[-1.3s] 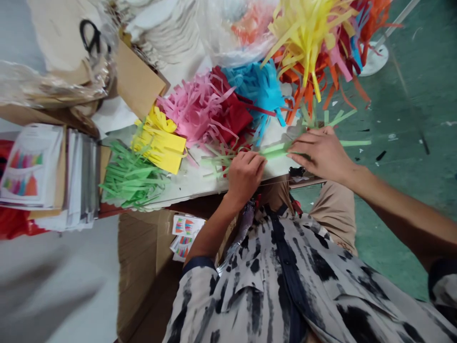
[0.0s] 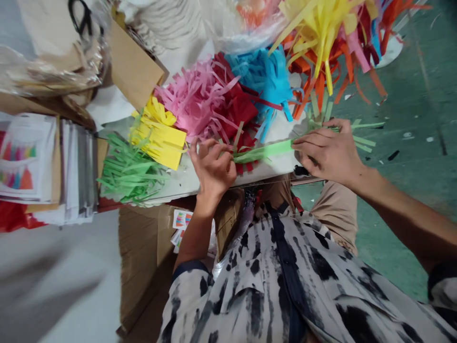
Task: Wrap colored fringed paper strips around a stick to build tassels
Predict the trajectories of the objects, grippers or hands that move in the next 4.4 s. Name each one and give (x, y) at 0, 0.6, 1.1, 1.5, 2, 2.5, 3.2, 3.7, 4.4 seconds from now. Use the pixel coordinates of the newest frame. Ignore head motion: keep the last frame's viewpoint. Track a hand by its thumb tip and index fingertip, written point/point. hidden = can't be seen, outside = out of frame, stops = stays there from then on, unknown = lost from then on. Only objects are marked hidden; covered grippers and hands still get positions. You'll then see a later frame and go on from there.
green fringed paper tassel: (275, 149) (280, 146) (278, 146) (280, 144) (287, 143) (282, 144) (283, 144) (281, 139) (290, 180)
left hand: (234, 158)/(240, 160) (271, 152)/(267, 152) (265, 146)/(258, 151) (269, 149)/(277, 150) (273, 148)/(275, 150) (275, 145)/(270, 147) (261, 143)/(260, 145) (275, 142)/(274, 150) (298, 166)/(286, 168)
right hand: (300, 151)/(290, 150) (293, 145)/(290, 144) (287, 140)/(293, 141) (288, 145)/(278, 148) (296, 142)/(300, 143) (290, 141)/(290, 142) (299, 135)/(303, 135) unknown

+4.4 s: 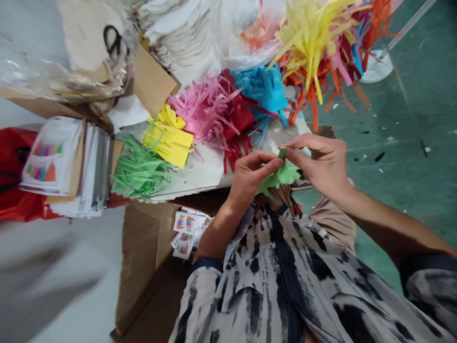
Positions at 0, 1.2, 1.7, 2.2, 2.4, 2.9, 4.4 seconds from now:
green fringed paper tassel: (281, 172) (239, 158) (240, 160) (237, 174) (239, 174) (246, 168) (289, 67)
left hand: (287, 159)/(279, 163) (245, 137)/(239, 130) (240, 143)/(241, 145) (253, 158)/(251, 156) (254, 160)/(250, 154) (263, 159)/(256, 154) (156, 190)/(146, 180)
right hand: (282, 149)/(277, 153) (247, 38)/(250, 49) (238, 134)/(241, 134) (247, 158)/(252, 158) (249, 156)/(255, 157) (261, 157)/(263, 153) (300, 95)/(303, 101)

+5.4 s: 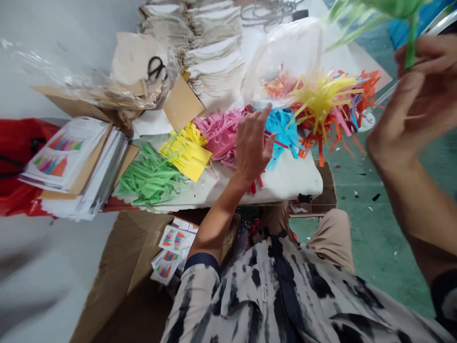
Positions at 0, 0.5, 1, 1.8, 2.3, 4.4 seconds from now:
green fringed paper tassel: (400, 14) (307, 106) hidden hidden hidden (303, 106)
green fringed paper tassel: hidden hidden hidden (145, 186) (134, 183) (274, 140)
left hand: (277, 136)/(279, 114) (208, 197)/(212, 194) (160, 198)/(160, 189) (130, 200)/(135, 195) (128, 191)/(136, 190) (167, 204)/(161, 189)
right hand: (399, 79)/(392, 73) (308, 149)/(307, 142) (190, 320)/(160, 328) (154, 185)/(163, 186) (137, 191)/(152, 182) (284, 166)/(290, 163)

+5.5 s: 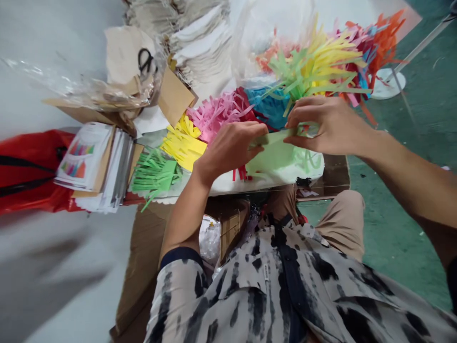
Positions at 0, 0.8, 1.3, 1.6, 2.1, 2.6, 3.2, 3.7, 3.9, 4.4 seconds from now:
green fringed paper tassel: (275, 152) (280, 170) (296, 160) (282, 166) (285, 171) (280, 169) (281, 169) (280, 168) (285, 168) (286, 165)
left hand: (269, 146)/(266, 145) (272, 188)/(273, 187) (279, 158)/(287, 145) (231, 160)/(233, 145) (280, 183)/(283, 180) (266, 171)/(264, 176) (269, 172)/(264, 173) (267, 168)/(264, 167) (272, 171)/(277, 159) (285, 193)/(290, 181)
right hand: (283, 142)/(292, 137) (295, 178)/(297, 177) (319, 164)/(313, 164) (305, 179)/(302, 182) (299, 181)/(299, 182) (297, 166)/(301, 167) (294, 161)/(301, 164) (295, 161)/(299, 162) (294, 162)/(300, 163) (298, 181)/(288, 180)

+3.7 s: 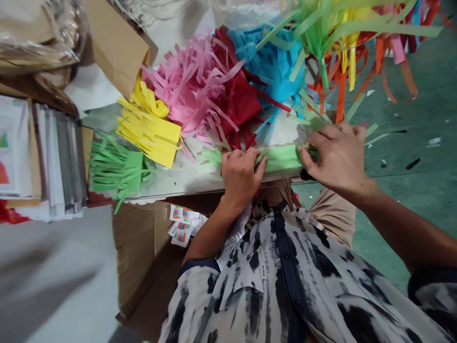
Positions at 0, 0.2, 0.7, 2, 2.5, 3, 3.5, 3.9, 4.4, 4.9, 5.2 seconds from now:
green fringed paper tassel: (280, 157) (286, 158) (287, 153) (279, 154) (278, 153) (286, 151) (291, 147) (283, 148) (280, 149) stops
left hand: (264, 157)/(259, 156) (271, 163)/(277, 147) (286, 188)/(293, 173) (261, 158)/(258, 160) (261, 156)/(257, 160) (263, 165)/(276, 159) (278, 156)/(279, 155) (272, 154)/(267, 155) (265, 153)/(259, 155) (260, 156)/(255, 157) (255, 153)/(251, 157)
right hand: (300, 148)/(304, 147) (298, 149)/(305, 148) (302, 174)/(289, 172) (297, 147)/(301, 145) (293, 146)/(297, 141) (308, 151)/(296, 150) (300, 153)/(296, 150) (297, 148)/(296, 147) (296, 143)/(295, 143) (292, 144)/(298, 145) (294, 144)/(299, 144)

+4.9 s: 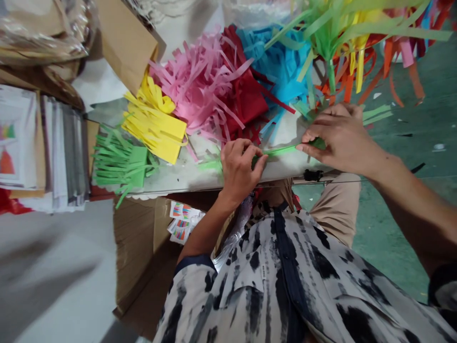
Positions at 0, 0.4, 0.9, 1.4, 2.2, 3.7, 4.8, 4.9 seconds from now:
green fringed paper tassel: (281, 150) (281, 150) (284, 149) (290, 147) (282, 148) (279, 154) (268, 207) (267, 204)
left hand: (264, 155)/(259, 157) (259, 152)/(255, 156) (259, 161)/(271, 155) (276, 151)/(276, 154) (267, 147)/(261, 152) (277, 160)/(279, 152) (288, 185)/(276, 182) (285, 180)/(273, 180)
right hand: (297, 144)/(303, 146) (298, 144)/(303, 145) (306, 152)/(294, 152) unknown

